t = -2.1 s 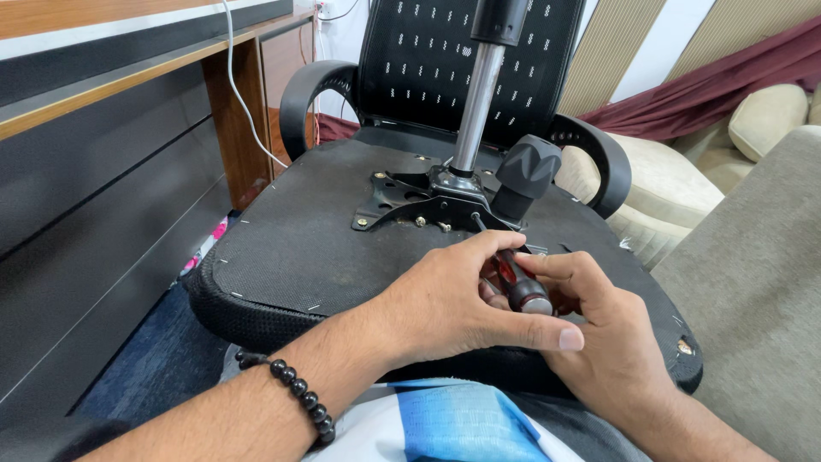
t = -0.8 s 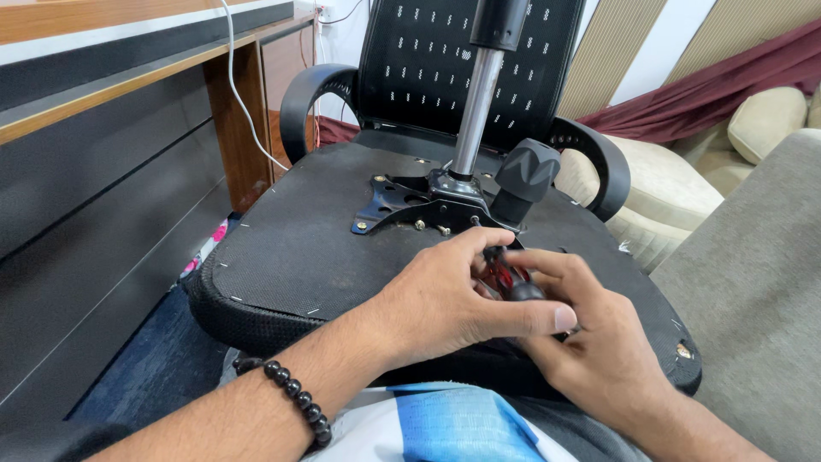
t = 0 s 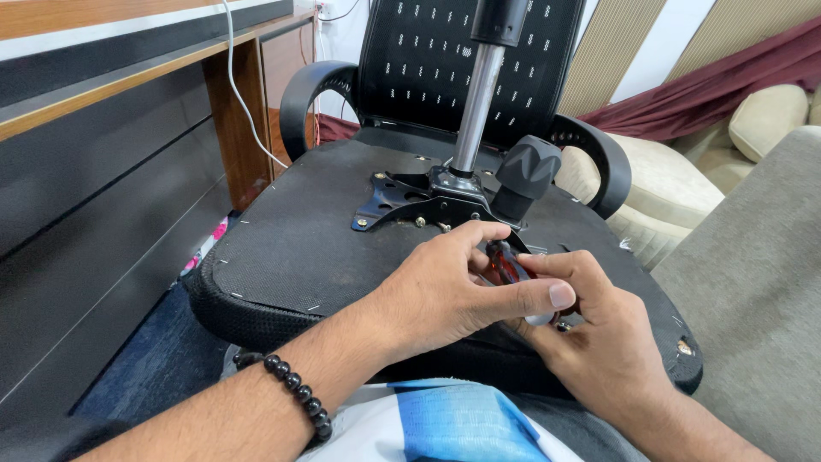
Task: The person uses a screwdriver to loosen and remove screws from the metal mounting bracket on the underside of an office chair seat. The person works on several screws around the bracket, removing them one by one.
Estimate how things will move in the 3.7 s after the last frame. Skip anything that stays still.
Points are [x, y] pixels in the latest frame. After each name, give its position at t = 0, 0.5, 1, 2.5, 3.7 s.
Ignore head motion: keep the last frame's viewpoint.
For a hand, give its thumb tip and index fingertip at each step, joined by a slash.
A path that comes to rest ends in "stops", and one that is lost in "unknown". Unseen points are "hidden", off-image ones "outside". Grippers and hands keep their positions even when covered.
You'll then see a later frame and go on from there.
left hand: [557, 295]/[502, 245] [555, 317]/[509, 242] [543, 320]/[499, 245] [545, 328]/[510, 243] [547, 314]/[505, 246]
right hand: [510, 316]/[530, 261] [526, 317]/[522, 249] [518, 309]/[527, 257] [520, 324]/[508, 254] [512, 318]/[510, 252]

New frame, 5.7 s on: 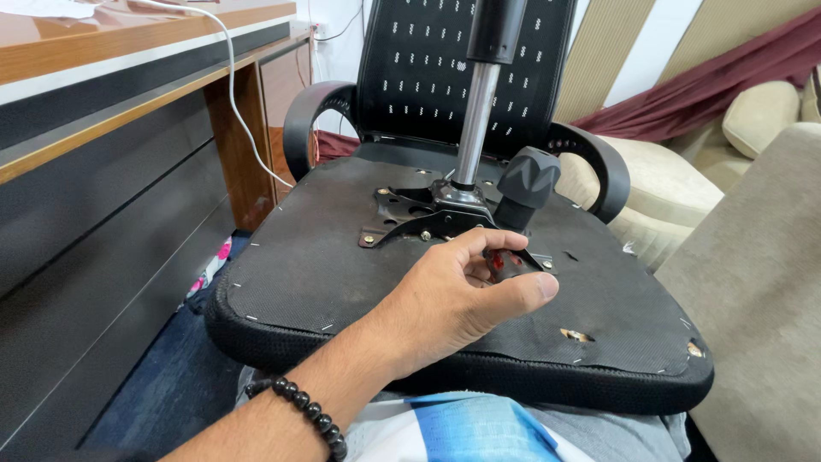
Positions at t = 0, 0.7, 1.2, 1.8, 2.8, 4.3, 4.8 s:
red and black screwdriver: [500, 262] [499, 267] [508, 264] [509, 267] [515, 279] stops
left hand: [548, 286]/[523, 258] [546, 293]/[524, 256] [555, 294]/[530, 253] [556, 298]/[528, 254] [572, 326]/[522, 262] [571, 344]/[524, 258] [564, 335]/[511, 248]
right hand: outside outside outside/[810, 231] [593, 319]/[559, 262] [530, 326]/[514, 269] [545, 329]/[530, 266] [533, 327]/[524, 271]

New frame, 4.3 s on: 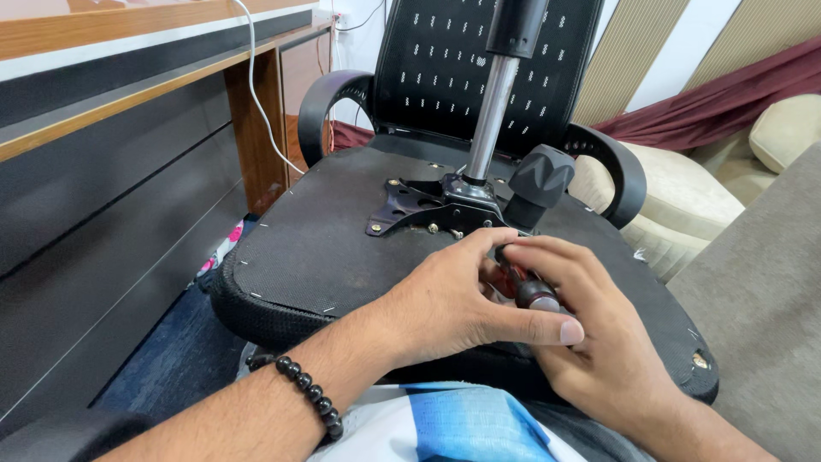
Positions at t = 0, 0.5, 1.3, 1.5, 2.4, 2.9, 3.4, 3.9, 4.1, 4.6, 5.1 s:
left hand: [559, 336]/[522, 255] [553, 327]/[510, 244] [550, 322]/[513, 246] [575, 361]/[537, 278] [566, 347]/[526, 273] [547, 326]/[501, 245] [562, 341]/[522, 254] [560, 335]/[520, 272] [559, 323]/[518, 259] [564, 320]/[527, 283] [555, 342]/[521, 254]
right hand: [537, 324]/[526, 261] [525, 321]/[520, 265] [525, 324]/[518, 266] [528, 323]/[519, 268] [515, 322]/[534, 273] [519, 321]/[519, 259] [521, 320]/[519, 265] [515, 319]/[525, 267] [523, 329]/[516, 265] [520, 334]/[510, 268] [523, 317]/[523, 264]

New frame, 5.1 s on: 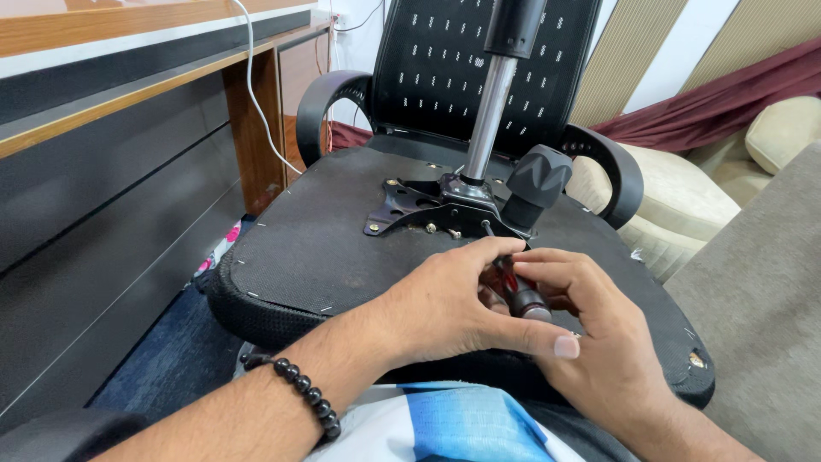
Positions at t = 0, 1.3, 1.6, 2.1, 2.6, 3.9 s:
left hand: [555, 342]/[521, 254] [557, 344]/[521, 276] [556, 327]/[515, 249] [553, 313]/[504, 244] [554, 328]/[511, 249] [544, 319]/[511, 247]

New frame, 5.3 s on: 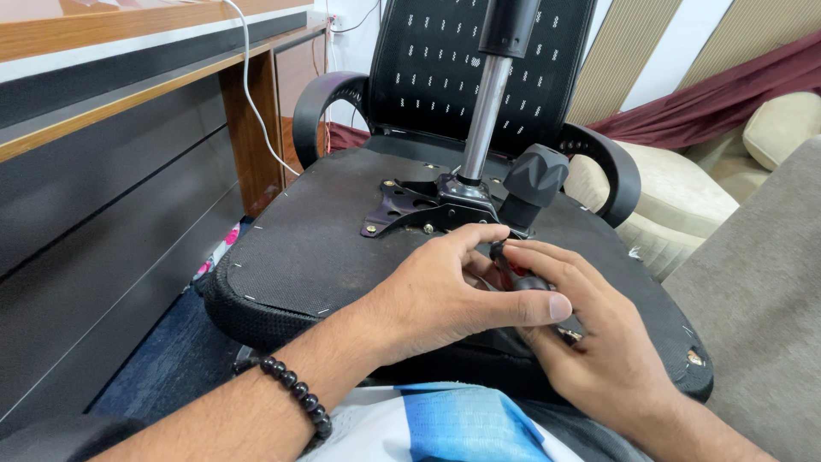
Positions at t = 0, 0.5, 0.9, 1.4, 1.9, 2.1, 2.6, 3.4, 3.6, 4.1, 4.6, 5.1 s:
red and black screwdriver: [513, 267] [506, 274] [534, 280] [471, 265] [464, 248] [458, 246] [470, 249] [458, 243] [459, 251] [457, 249] [449, 260] [461, 250]
left hand: [547, 309]/[502, 243] [547, 317]/[502, 252] [542, 312]/[495, 238] [427, 246]/[419, 211] [437, 255]/[441, 245] [437, 249]/[439, 249] [458, 266]/[447, 252] [459, 265]/[439, 252] [462, 267]/[441, 250] [451, 267]/[438, 250] [445, 271]/[436, 255] [453, 267]/[437, 252]
right hand: [517, 324]/[521, 259] [513, 329]/[518, 267] [517, 303]/[531, 258] [466, 299]/[464, 263] [469, 260]/[491, 230] [465, 275]/[490, 233] [487, 279]/[498, 242] [497, 284]/[499, 236] [490, 281]/[514, 280] [494, 280]/[501, 254] [475, 305]/[478, 256] [488, 271]/[505, 251]

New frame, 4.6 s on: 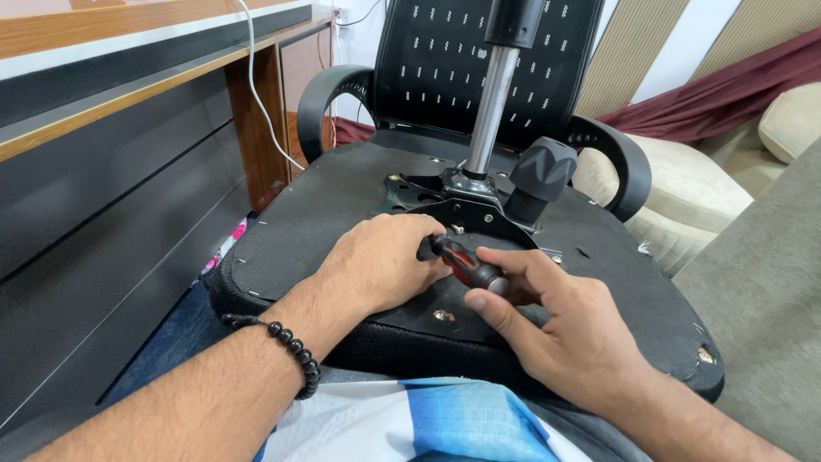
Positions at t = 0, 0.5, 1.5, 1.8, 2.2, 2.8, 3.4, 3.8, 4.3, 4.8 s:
red and black screwdriver: [454, 255] [467, 246] [471, 246] [470, 245] [465, 250] [475, 251] [545, 222] [604, 276] [591, 291] [555, 219]
left hand: [450, 267]/[441, 251] [458, 263]/[442, 248] [462, 264]/[444, 242] [453, 262]/[436, 240] [454, 262]/[439, 237] [452, 265]/[433, 247] [412, 223]/[404, 211] [408, 218]/[385, 209] [407, 218]/[381, 211] [406, 211]/[381, 201]
right hand: [479, 302]/[484, 252] [493, 268]/[512, 248] [503, 251]/[507, 222] [490, 286]/[487, 238] [481, 290]/[494, 247] [477, 279]/[486, 237] [610, 206]/[600, 224] [635, 206]/[613, 238] [590, 207]/[575, 222] [578, 155]/[544, 142]

